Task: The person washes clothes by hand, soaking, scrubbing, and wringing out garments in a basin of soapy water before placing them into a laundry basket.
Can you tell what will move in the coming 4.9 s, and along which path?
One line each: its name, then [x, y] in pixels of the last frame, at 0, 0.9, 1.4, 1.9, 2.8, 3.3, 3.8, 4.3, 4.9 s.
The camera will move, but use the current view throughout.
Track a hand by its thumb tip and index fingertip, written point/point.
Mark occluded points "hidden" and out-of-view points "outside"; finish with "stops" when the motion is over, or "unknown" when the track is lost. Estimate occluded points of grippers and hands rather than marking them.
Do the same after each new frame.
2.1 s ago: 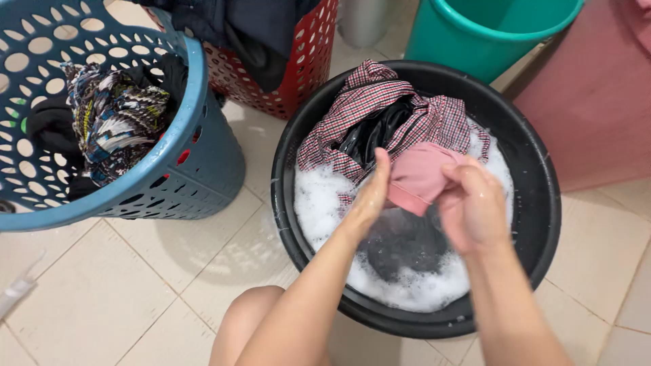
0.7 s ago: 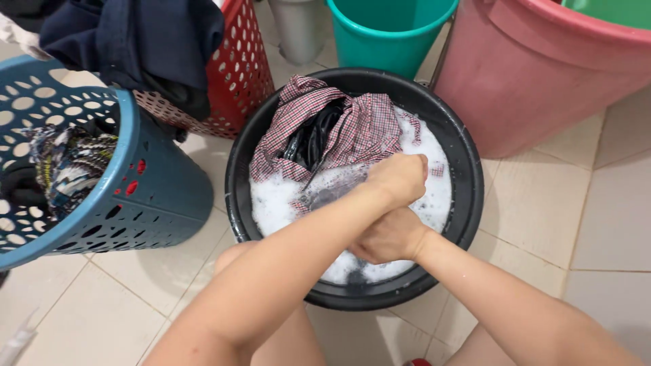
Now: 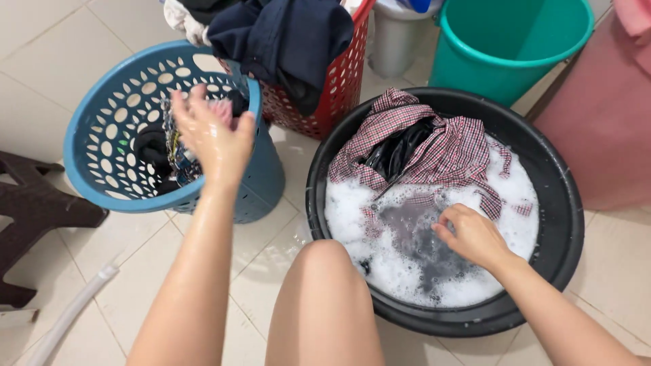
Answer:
small pink garment: [220, 111] [222, 130] stops
black dotted garment: hidden [409, 212] [446, 207] [502, 187] [484, 195] [470, 197] [481, 199] [510, 221] [554, 196]
left hand: [248, 116]/[198, 86] [353, 190]/[338, 170] [364, 197]/[350, 176] [389, 203]/[378, 185] [388, 211]/[379, 193] [366, 200]/[359, 186] [376, 211]/[368, 195] [427, 249]/[416, 199] [440, 203]/[425, 184]
right hand: [435, 229]/[445, 228] [499, 174]/[498, 169] [398, 252]/[394, 228] [583, 149]/[565, 146] [429, 216]/[432, 218] [529, 137]/[530, 131] [425, 235]/[433, 225] [582, 201]/[568, 191] outside

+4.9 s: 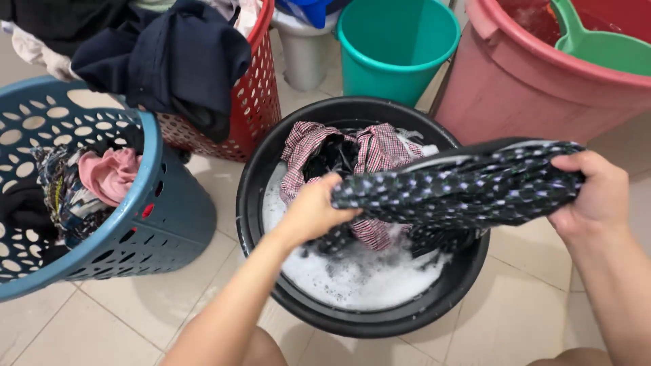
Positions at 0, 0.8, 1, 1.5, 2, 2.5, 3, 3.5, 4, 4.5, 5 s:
black dotted garment: [453, 190] [399, 205] [401, 212] [439, 178] [394, 196] [358, 220] [383, 220] [418, 126] hidden hidden outside
left hand: [361, 215]/[345, 198] [392, 229]/[374, 198] [374, 275]/[368, 228] [345, 200]/[344, 167] [325, 203]/[311, 150] [351, 229]/[345, 204] [365, 230]/[355, 197] outside/[277, 187] [531, 141]/outside unknown
right hand: [567, 160]/[558, 151] [378, 234]/[375, 200] [422, 214]/[424, 196] [541, 173]/[537, 139] [446, 199]/[442, 169] [373, 238]/[385, 223] [409, 210]/[415, 202] [596, 19]/[532, 36] unknown

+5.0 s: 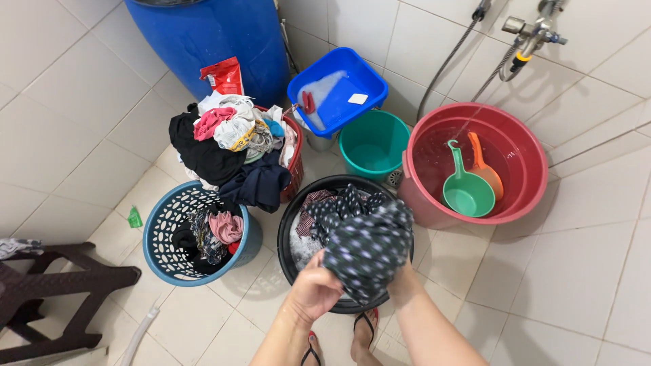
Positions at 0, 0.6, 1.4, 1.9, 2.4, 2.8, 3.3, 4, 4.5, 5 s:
black dotted garment: [364, 242] [369, 214] [367, 226] [347, 217] [265, 220] [184, 236] [211, 229] stops
red checked garment with black lining: [313, 208] [313, 208] [313, 208] [313, 208] [313, 208] [313, 208] [313, 208] [313, 208] [313, 208] [339, 213]
left hand: [338, 282]/[353, 250] [293, 196]/[328, 198] [385, 186]/[359, 174] [315, 160]/[325, 180] [175, 214]/[211, 207] [79, 237]/[116, 227] [140, 234]/[163, 237] [240, 225]/[250, 226] [315, 238]/[320, 239] [327, 210]/[323, 205]
right hand: [397, 217]/[374, 210] [435, 173]/[387, 183] [332, 277]/[347, 256] [359, 197]/[351, 205] [325, 196]/[320, 212] [324, 211]/[317, 221] [338, 221]/[331, 229] [403, 227]/[394, 233] [423, 229]/[416, 235] [373, 213]/[377, 213]

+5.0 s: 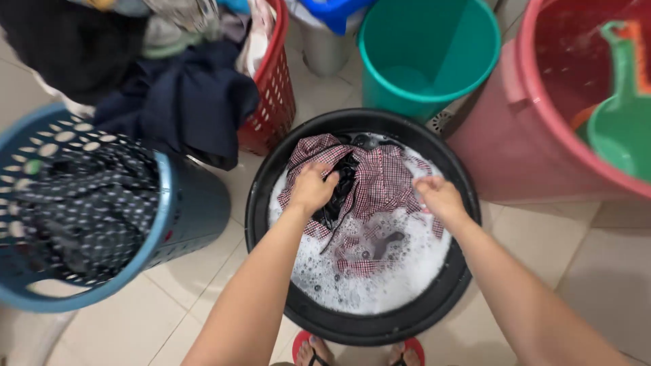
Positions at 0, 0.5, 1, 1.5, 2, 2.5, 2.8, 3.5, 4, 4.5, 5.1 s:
red checked garment with black lining: [361, 183] [355, 184] [359, 211] [370, 209] [362, 191] [370, 191] [388, 192] [364, 188] [376, 205] [425, 212] hidden
left hand: [335, 176]/[328, 169] [342, 182]/[336, 172] [268, 213]/[262, 207] [312, 210]/[309, 207] [330, 185]/[320, 169] [335, 219]/[330, 209] [318, 178]/[318, 176] [350, 195]/[336, 179] [345, 194]/[337, 187] [359, 230]/[351, 204] unknown
right hand: [415, 184]/[419, 184] [373, 183]/[379, 160] [413, 208]/[426, 204] [416, 206]/[412, 196] [387, 202]/[381, 182] [427, 203]/[432, 200] [484, 154]/[484, 153] [374, 178]/[386, 158] [411, 166]/[414, 170] [557, 132]/[528, 143] unknown

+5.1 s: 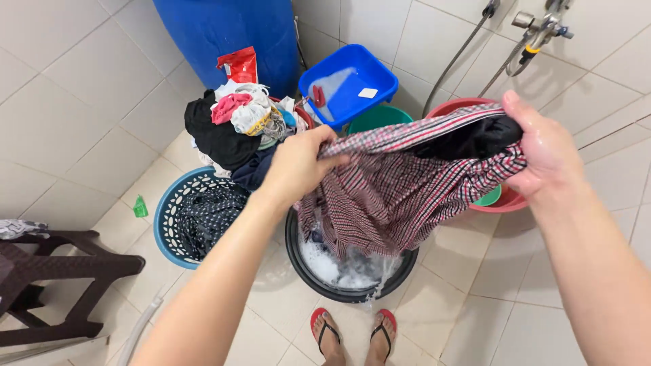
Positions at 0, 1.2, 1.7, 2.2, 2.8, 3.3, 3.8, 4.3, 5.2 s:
red checked garment with black lining: [402, 183] [382, 185] [389, 188] [381, 191] [372, 194] [383, 190] [365, 225] [359, 219] [370, 218]
green plastic water dipper: [489, 196] [489, 196] [489, 196] [489, 196] [438, 178] [464, 152] [451, 129] [420, 128] [403, 110]
left hand: [346, 162]/[333, 147] [406, 169]/[390, 158] [395, 181]/[379, 186] [388, 181]/[372, 188] [366, 187]/[359, 200] [379, 173]/[374, 184] [365, 174]/[357, 186] [373, 191]/[367, 187] [335, 171]/[345, 173]
right hand: [507, 96]/[485, 108] [432, 126]/[426, 135] [472, 181]/[468, 175] [455, 191]/[455, 191] [455, 207]/[456, 188] [479, 189]/[482, 194] [466, 178]/[462, 174] [441, 172]/[438, 152] [435, 150]/[441, 107]

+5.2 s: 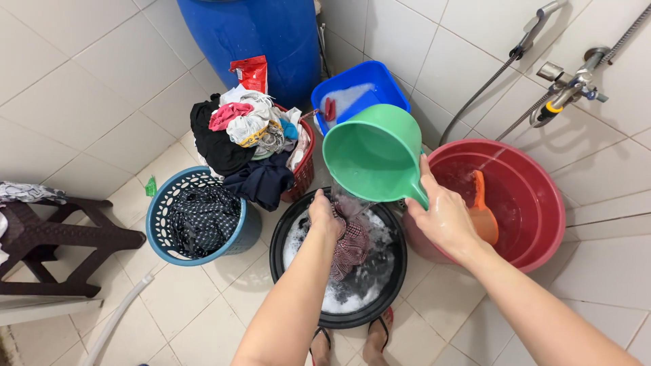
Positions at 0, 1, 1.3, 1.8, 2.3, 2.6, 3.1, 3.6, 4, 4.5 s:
red checked garment with black lining: [348, 244] [355, 243] [343, 239] [326, 196] [387, 207] [370, 243] [321, 257] [328, 241] [340, 242] [327, 245]
green plastic water dipper: [374, 156] [459, 192] stops
left hand: [320, 189]/[332, 191] [355, 184]/[363, 188] [357, 162]/[358, 169] [321, 289]/[273, 226] [299, 231]/[282, 202] [297, 239]/[309, 221] [304, 278]/[314, 239] [312, 199]/[306, 203] [297, 215]/[306, 212] [248, 240]/[280, 247]
right hand: [410, 201]/[426, 153] [384, 244]/[407, 172] [342, 197]/[354, 186] [347, 162]/[350, 156] [435, 204]/[417, 190] [456, 258]/[451, 263] [341, 227]/[337, 231] [372, 210]/[361, 198] [403, 232]/[360, 231] [397, 209]/[357, 199]

